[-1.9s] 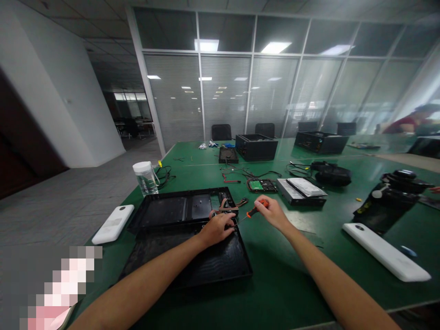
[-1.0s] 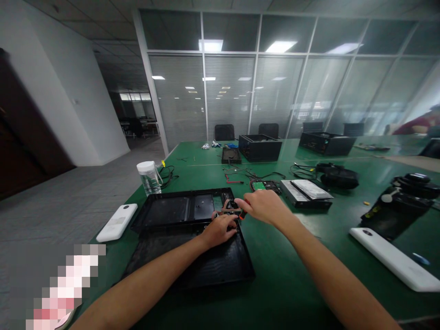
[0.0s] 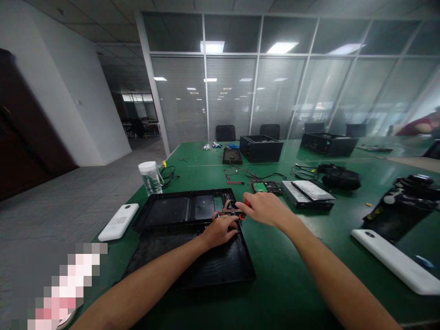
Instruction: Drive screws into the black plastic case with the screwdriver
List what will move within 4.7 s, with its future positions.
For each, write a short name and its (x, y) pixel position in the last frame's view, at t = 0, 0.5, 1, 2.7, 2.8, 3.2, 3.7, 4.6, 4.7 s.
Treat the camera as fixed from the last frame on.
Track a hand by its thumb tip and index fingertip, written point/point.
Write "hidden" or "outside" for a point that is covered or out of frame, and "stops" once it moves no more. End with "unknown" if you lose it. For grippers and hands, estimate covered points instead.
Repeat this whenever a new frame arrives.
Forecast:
orange and black screwdriver: (244, 214) (244, 215) (280, 195) hidden hidden (272, 211) (251, 223) (248, 218) (250, 217)
black case half with ribbon cables: (187, 210) (187, 210) (187, 210) (187, 250) (185, 260) (187, 260) (186, 259) (189, 256) (189, 255)
left hand: (236, 233)/(240, 221) (237, 233)/(241, 220) (240, 238)/(243, 236) (198, 294)/(201, 288) (196, 308)/(199, 300) (194, 309)/(197, 303) (198, 305)/(193, 291) (215, 222)/(216, 222) (218, 222)/(219, 222)
right hand: (239, 204)/(246, 205) (239, 207)/(249, 210) (287, 194)/(283, 199) (248, 225)/(241, 220) (257, 222)/(249, 212) (270, 213)/(268, 211) (258, 225)/(258, 225) (246, 221)/(246, 222) (247, 219)/(248, 222)

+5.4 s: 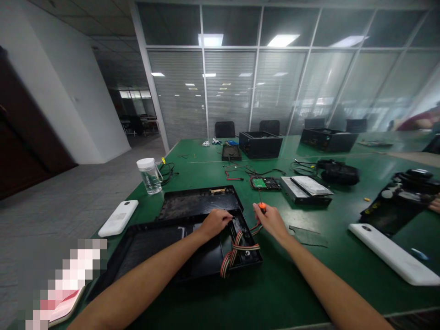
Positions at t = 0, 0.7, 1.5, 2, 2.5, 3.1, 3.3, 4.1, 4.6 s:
orange and black screwdriver: (262, 206) (257, 200) (251, 212) (241, 204) (237, 208) (238, 205) (237, 204) (237, 204) (280, 185)
right hand: (255, 206)/(257, 218) (268, 199)/(265, 201) (254, 202)/(259, 210) (240, 186)/(249, 194) (234, 193)/(242, 195) (237, 190)/(243, 193) (238, 188)/(243, 192) (234, 191)/(242, 195) (285, 193)/(281, 194)

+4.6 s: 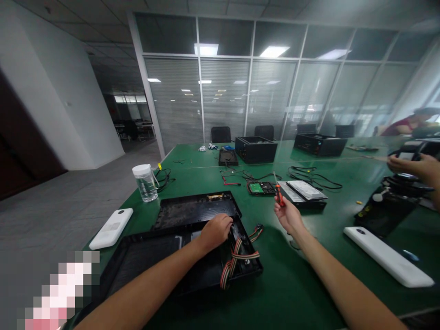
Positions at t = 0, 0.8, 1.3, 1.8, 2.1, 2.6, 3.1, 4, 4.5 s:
orange and black screwdriver: (278, 192) (245, 273) (275, 310) (257, 248) (250, 225) (259, 221) (259, 218) (259, 213) (263, 203)
black case half with ribbon cables: (184, 258) (184, 263) (196, 273) (188, 232) (185, 214) stops
black case half with small gold board: (197, 209) (201, 209) (199, 212) (191, 235) (189, 270) (184, 271) (186, 265) stops
left hand: (230, 225)/(234, 226) (215, 217)/(209, 218) (205, 229)/(207, 224) (200, 268)/(205, 263) (194, 314)/(197, 311) (190, 316)/(197, 310) (239, 244)/(238, 241) (233, 233)/(233, 235) (231, 234)/(236, 230)
right hand: (283, 200)/(279, 200) (252, 269)/(246, 261) (289, 314)/(278, 305) unknown

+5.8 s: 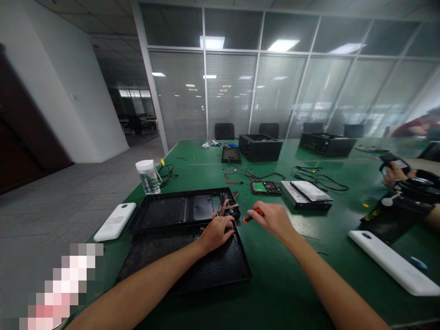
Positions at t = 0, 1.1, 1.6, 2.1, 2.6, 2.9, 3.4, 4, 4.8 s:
orange and black screwdriver: (250, 217) (238, 211) (238, 212) (238, 214) (260, 222) (284, 189) (275, 212) (282, 319) (250, 217)
black case half with ribbon cables: (185, 210) (185, 210) (185, 210) (185, 210) (185, 210) (185, 210) (185, 210) (187, 210) (178, 255)
black case half with small gold board: (187, 261) (187, 261) (187, 261) (187, 261) (187, 261) (187, 261) (187, 261) (201, 276) (193, 205)
left hand: (232, 232)/(235, 221) (232, 232)/(235, 222) (233, 233)/(235, 223) (232, 233)/(235, 223) (232, 233)/(235, 225) (236, 239)/(237, 237) (238, 239)/(242, 234) (195, 230)/(198, 223) (189, 302)/(193, 298)
right hand: (250, 211)/(255, 212) (234, 199)/(243, 201) (235, 196)/(245, 200) (232, 202)/(244, 205) (267, 205)/(270, 216) (291, 194)/(287, 197) (265, 215)/(259, 221) (284, 309)/(270, 296) (253, 216)/(251, 211)

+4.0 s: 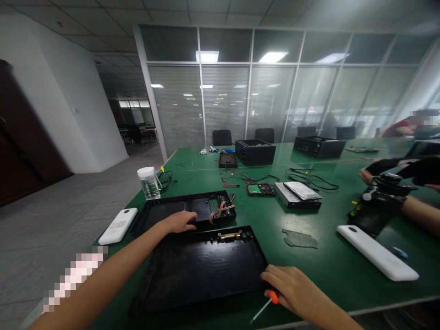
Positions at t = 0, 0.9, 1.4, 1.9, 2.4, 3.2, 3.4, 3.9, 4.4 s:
orange and black screwdriver: (270, 300) (244, 215) (244, 213) (247, 216) (236, 219) (247, 207) (246, 209) (245, 208) (247, 204)
black case half with ribbon cables: (187, 211) (179, 247) (179, 249) (182, 248) (181, 249) stops
black case half with small gold board: (199, 268) (192, 205) stops
left hand: (194, 229)/(196, 222) (188, 283)/(191, 280) (195, 257)/(192, 260) (200, 223)/(200, 225) (201, 222)/(201, 224) (222, 220)/(224, 220) (221, 219)/(224, 220) (222, 220)/(224, 219) (221, 222)/(223, 224)
right hand: (272, 291)/(260, 281) (247, 214)/(246, 210) (243, 217)/(240, 215) (247, 221)/(248, 225) (235, 226)/(233, 227) (245, 212)/(246, 214) (244, 213)/(247, 217) (244, 214)/(247, 219) (250, 214)/(250, 207)

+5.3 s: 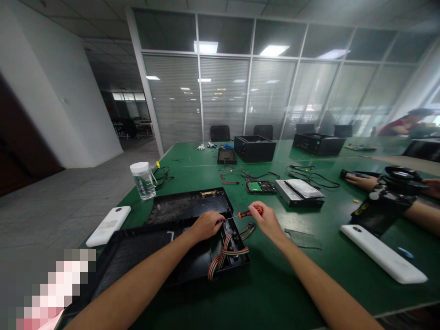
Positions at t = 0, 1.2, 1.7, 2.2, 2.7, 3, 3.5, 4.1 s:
orange and black screwdriver: (244, 214) (226, 207) (228, 207) (228, 207) (229, 207) (229, 208) (249, 209) (266, 209)
left hand: (221, 223)/(225, 222) (221, 224)/(222, 225) (221, 223)/(223, 223) (221, 224)/(223, 225) (221, 224)/(224, 224) (221, 224)/(224, 224) (220, 224)/(224, 223) (201, 244)/(196, 240)
right hand: (250, 208)/(250, 211) (226, 196)/(225, 197) (230, 193)/(235, 196) (228, 194)/(234, 198) (231, 198)/(232, 198) (229, 200)/(233, 201) (260, 202)/(255, 204) (256, 208)/(256, 222)

